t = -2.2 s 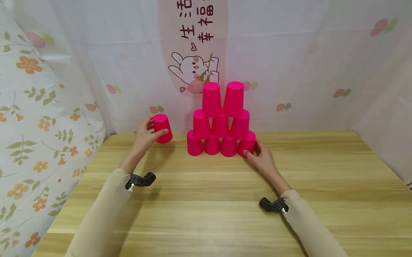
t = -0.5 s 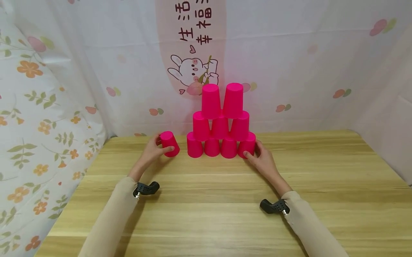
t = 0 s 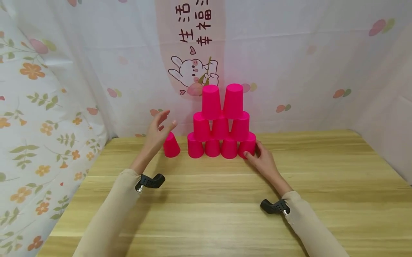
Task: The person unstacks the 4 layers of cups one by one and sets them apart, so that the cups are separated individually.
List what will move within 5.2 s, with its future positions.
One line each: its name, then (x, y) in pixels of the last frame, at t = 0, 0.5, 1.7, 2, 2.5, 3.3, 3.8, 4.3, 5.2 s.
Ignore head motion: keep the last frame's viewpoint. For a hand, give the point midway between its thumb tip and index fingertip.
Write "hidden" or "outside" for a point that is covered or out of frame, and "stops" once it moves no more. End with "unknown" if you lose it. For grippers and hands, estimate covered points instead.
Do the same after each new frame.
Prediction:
pink plastic cup: (211, 101) (211, 101) (198, 97) (182, 101) (151, 108) (139, 135) (144, 147) (148, 148) (153, 147)
left hand: (174, 116) (204, 95) (197, 89) (182, 94) (150, 101) (135, 130) (140, 142) (146, 144) (152, 146)

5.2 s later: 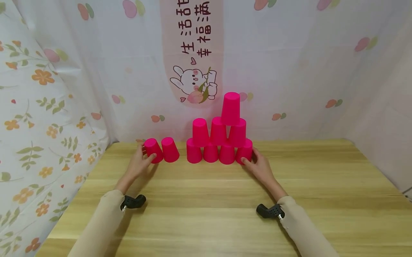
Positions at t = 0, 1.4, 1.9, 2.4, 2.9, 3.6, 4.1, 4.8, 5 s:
pink plastic cup: (231, 109) (231, 109) (231, 109) (233, 109) (227, 106) (202, 105) (174, 109) (141, 120) (134, 121)
left hand: (153, 150) (202, 106) (228, 102) (234, 100) (228, 97) (201, 97) (171, 101) (138, 112) (130, 114)

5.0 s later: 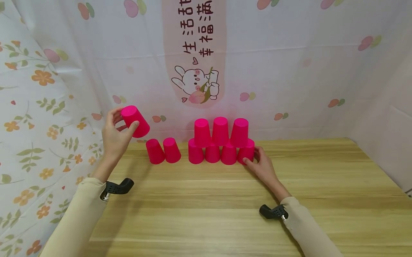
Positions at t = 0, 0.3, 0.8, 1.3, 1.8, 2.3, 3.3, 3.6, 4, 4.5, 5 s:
pink plastic cup: (135, 121) (127, 130) (129, 143) (133, 147) (137, 148) (141, 151) (145, 152) stops
left hand: (132, 114) (123, 124) (125, 138) (129, 143) (132, 144) (136, 146) (135, 142) (145, 132) (172, 125) (198, 125) (203, 126)

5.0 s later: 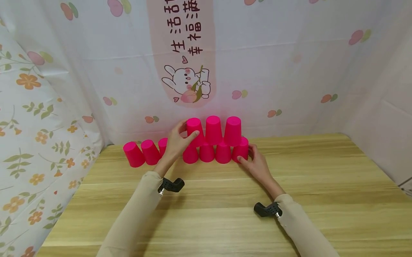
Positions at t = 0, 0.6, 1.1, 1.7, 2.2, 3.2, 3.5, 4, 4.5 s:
pink plastic cup: (196, 132) (189, 129) (179, 129) (162, 128) (143, 132) (103, 144) (107, 151) (114, 156) (116, 157)
left hand: (196, 126) (190, 123) (179, 122) (161, 123) (140, 127) (99, 138) (103, 146) (111, 151) (113, 152)

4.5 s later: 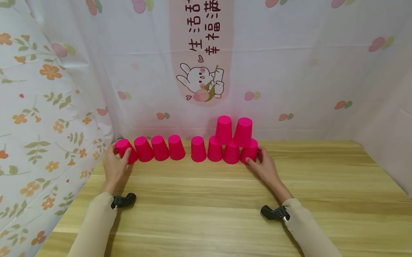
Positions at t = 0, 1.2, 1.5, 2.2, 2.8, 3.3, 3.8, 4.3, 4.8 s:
pink plastic cup: (223, 130) (223, 130) (223, 130) (223, 130) (223, 130) (223, 130) (223, 128) (222, 129) (216, 125)
left hand: (124, 146) (126, 149) (126, 150) (124, 147) (139, 121) (208, 116) (225, 120) (223, 120) (218, 117)

